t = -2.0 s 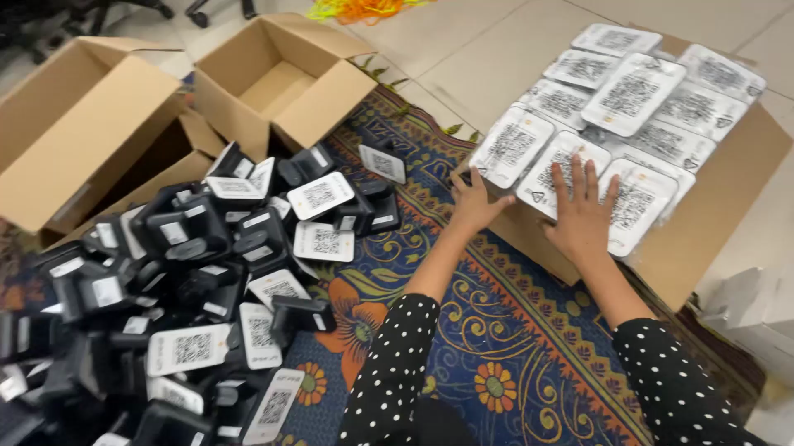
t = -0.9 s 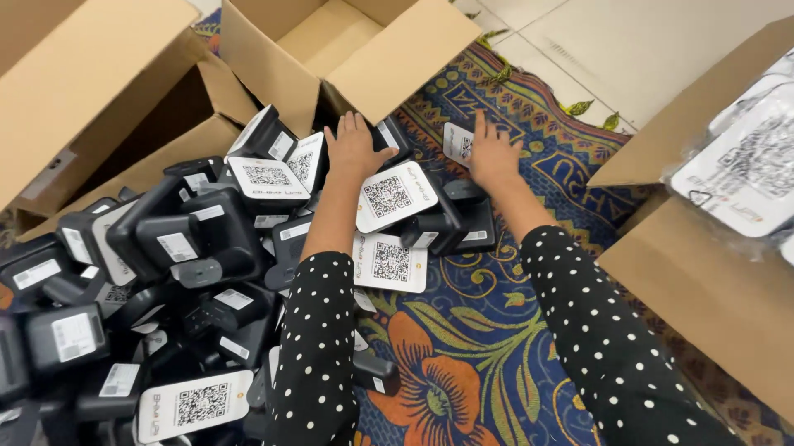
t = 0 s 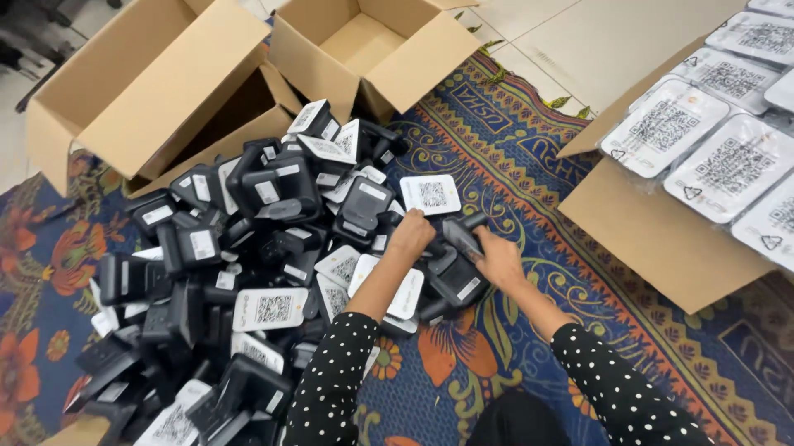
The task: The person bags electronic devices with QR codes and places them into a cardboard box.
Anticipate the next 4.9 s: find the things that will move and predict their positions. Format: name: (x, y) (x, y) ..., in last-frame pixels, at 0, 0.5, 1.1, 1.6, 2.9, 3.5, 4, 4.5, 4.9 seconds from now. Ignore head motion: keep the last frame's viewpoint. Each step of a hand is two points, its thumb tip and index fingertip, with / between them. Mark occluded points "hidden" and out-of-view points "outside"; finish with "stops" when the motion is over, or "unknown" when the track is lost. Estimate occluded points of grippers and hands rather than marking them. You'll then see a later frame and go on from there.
open brown cardboard box: (366, 52) (366, 52) (366, 52) (364, 62) (337, 208) (497, 265) (519, 331) (554, 315) (518, 275)
black QR code device: (462, 238) (359, 337) hidden hidden hidden hidden hidden hidden hidden
black QR code device: (431, 193) (435, 195) (418, 183) (412, 173) hidden hidden hidden hidden hidden
black QR code device: (387, 285) (325, 315) hidden hidden hidden hidden hidden hidden hidden
left hand: (424, 235)/(422, 236) (316, 334)/(316, 330) (402, 168)/(392, 157) (382, 93)/(352, 58) (389, 285)/(397, 258) (547, 408)/(561, 389) (576, 429)/(596, 407) (474, 281)/(430, 259) (414, 229)/(393, 218)
right hand: (470, 252)/(475, 232) (359, 366)/(359, 338) (429, 203)/(441, 184) (412, 170)/(416, 165) (507, 155)/(541, 125) (603, 268)/(607, 276) (442, 308)/(479, 244) (492, 301)/(511, 244) (462, 277)/(488, 240)

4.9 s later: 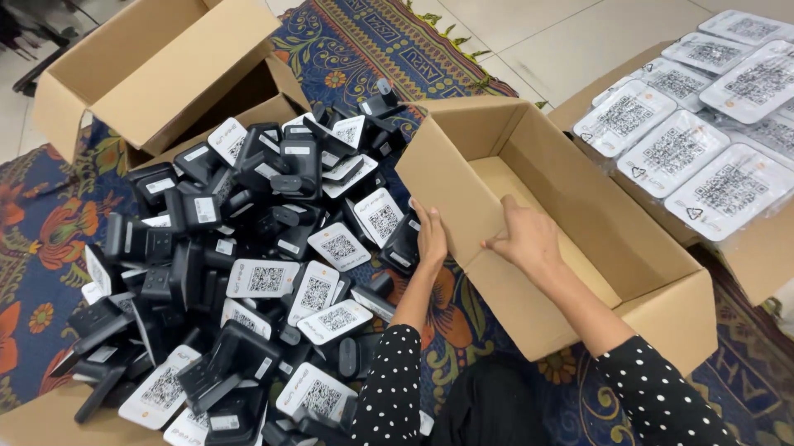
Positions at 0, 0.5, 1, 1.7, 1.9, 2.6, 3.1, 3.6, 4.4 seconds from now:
open brown cardboard box: (546, 229) (540, 210) (543, 222) (551, 239) (568, 248) (574, 233) (552, 249) (507, 235) (507, 235)
black QR code device: (380, 217) (381, 222) (380, 209) (398, 209) (398, 209) (406, 209) hidden hidden hidden
black QR code device: hidden hidden hidden (411, 269) (411, 269) (411, 269) (411, 269) (374, 307) (385, 280)
left hand: (433, 209)/(412, 199) (428, 205)/(421, 202) (404, 224)/(391, 211) (457, 261)/(440, 244) (469, 265)/(457, 242) (414, 212)/(413, 196) (417, 265)/(418, 264) (336, 366)/(327, 338) outside
right hand: (483, 245)/(509, 213) (496, 248)/(520, 206) (482, 248)/(506, 207) (473, 277)/(482, 253) (481, 273)/(496, 259) (479, 275)/(492, 251) (469, 286)/(472, 257) (377, 352)/(381, 310) outside

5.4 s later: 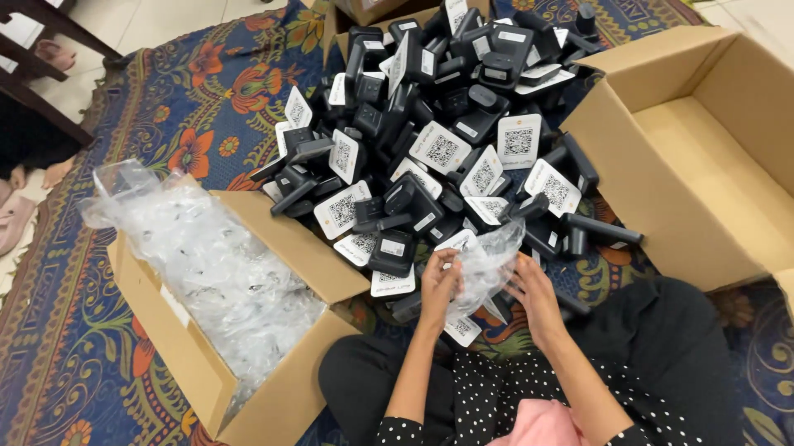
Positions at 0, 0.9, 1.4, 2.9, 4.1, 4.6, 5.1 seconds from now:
black QR code device: (600, 230) (600, 230) (600, 230) (600, 230) (577, 237) (616, 247) (570, 245)
clear plastic bag: (484, 263) (509, 267) (505, 290) (521, 236) (509, 224) (528, 228) (532, 203)
left hand: (460, 263)/(459, 255) (472, 267)/(466, 254) (460, 262)/(457, 262) (509, 272)/(526, 229) (507, 241)/(524, 222) (505, 230)/(525, 202) (519, 238)/(545, 210)
right hand: (525, 262)/(512, 251) (564, 245)/(540, 244) (507, 287)/(488, 286) (561, 255)/(525, 256) (613, 235)/(605, 237) (648, 278)/(627, 249) (588, 266)/(583, 243)

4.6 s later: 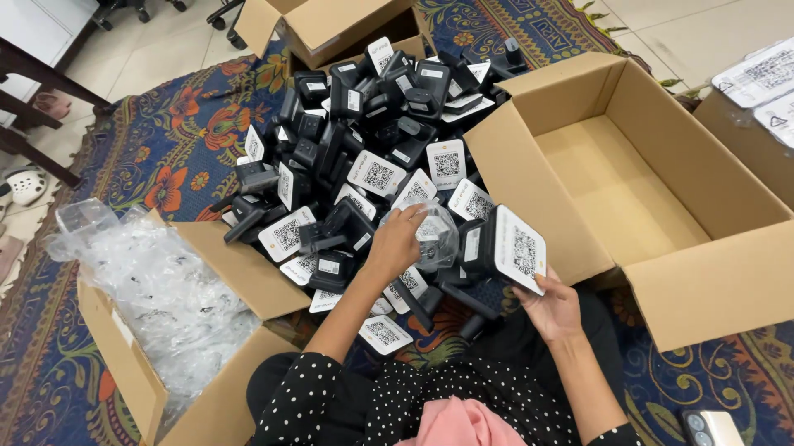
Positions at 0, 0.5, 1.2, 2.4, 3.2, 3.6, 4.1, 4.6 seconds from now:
black QR code device: (515, 250) (469, 250) (452, 240) (422, 256) (527, 147) (616, 118) (612, 110) (578, 116)
clear plastic bag: (428, 235) (426, 212) (434, 228) (424, 261) (528, 144) (619, 117) (615, 110) (583, 116)
left hand: (408, 238)/(424, 212) (416, 245)/(438, 218) (470, 288)/(478, 264) (411, 269)/(416, 230) (478, 154)/(497, 160) (575, 120)/(584, 131) (602, 128)/(586, 137) (570, 166)/(569, 156)
right hand: (538, 277)/(526, 251) (480, 268)/(481, 247) (479, 275)/(473, 259) (431, 240)/(426, 233) (562, 156)/(562, 137) (617, 125)/(620, 122) (607, 126)/(649, 111) (584, 137)/(598, 138)

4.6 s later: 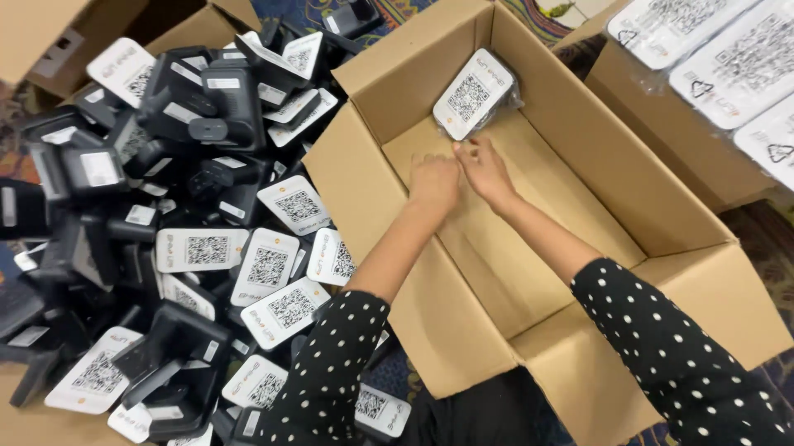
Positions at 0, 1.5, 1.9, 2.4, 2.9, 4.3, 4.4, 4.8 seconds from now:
open brown cardboard box: (521, 211) (494, 195) (493, 216) (500, 224) (515, 212) (526, 205) (524, 215) (515, 220)
black QR code device: (335, 258) (335, 258) (335, 258) (335, 258) (335, 258) (335, 258) (335, 258) (293, 270)
black QR code device: (295, 204) (295, 204) (295, 204) (295, 204) (284, 222) stops
left hand: (450, 186)/(447, 169) (452, 227)/(449, 211) (402, 280)/(409, 240) (347, 244)/(331, 224) (330, 253)/(310, 244) (353, 185)/(355, 179) (361, 199)/(363, 195) (364, 246)/(368, 239)
right hand: (455, 147)/(475, 136) (454, 292)/(449, 218) (468, 323)/(473, 275) (363, 252)/(373, 195) (369, 210)/(390, 174) (391, 207)/(402, 178) (390, 214)/(402, 184) (392, 270)/(389, 238)

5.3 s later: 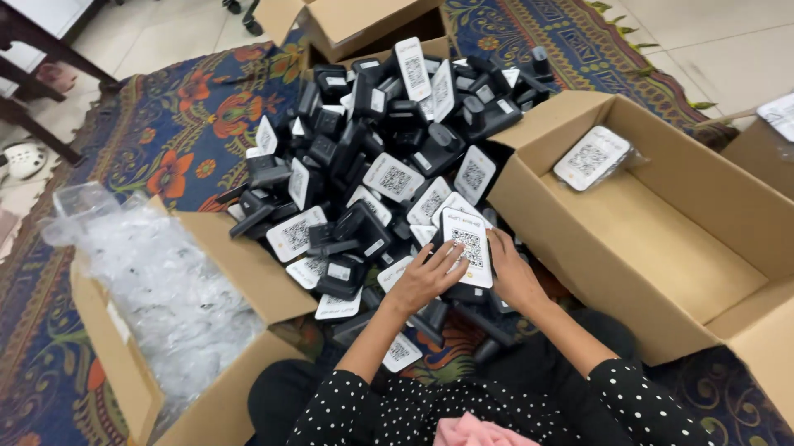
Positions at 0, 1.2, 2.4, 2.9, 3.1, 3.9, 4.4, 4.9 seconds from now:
black QR code device: (465, 248) (442, 226) stops
clear plastic bag: hidden hidden (375, 250) (384, 246) (357, 276) (325, 295) (350, 314) (335, 280)
left hand: (451, 273)/(462, 260) (249, 281)/(248, 279) (378, 310)/(382, 293) (318, 284)/(307, 270) (305, 282)/(322, 272) (303, 278)/(312, 276) (329, 275)/(335, 287) (303, 280)/(318, 288)
right hand: (489, 273)/(489, 230) (270, 314)/(273, 296) (398, 264)/(395, 261) (402, 258)/(398, 257) (383, 278)/(386, 273) (360, 326)/(360, 314) (345, 288)/(354, 281) (355, 264)/(358, 257)

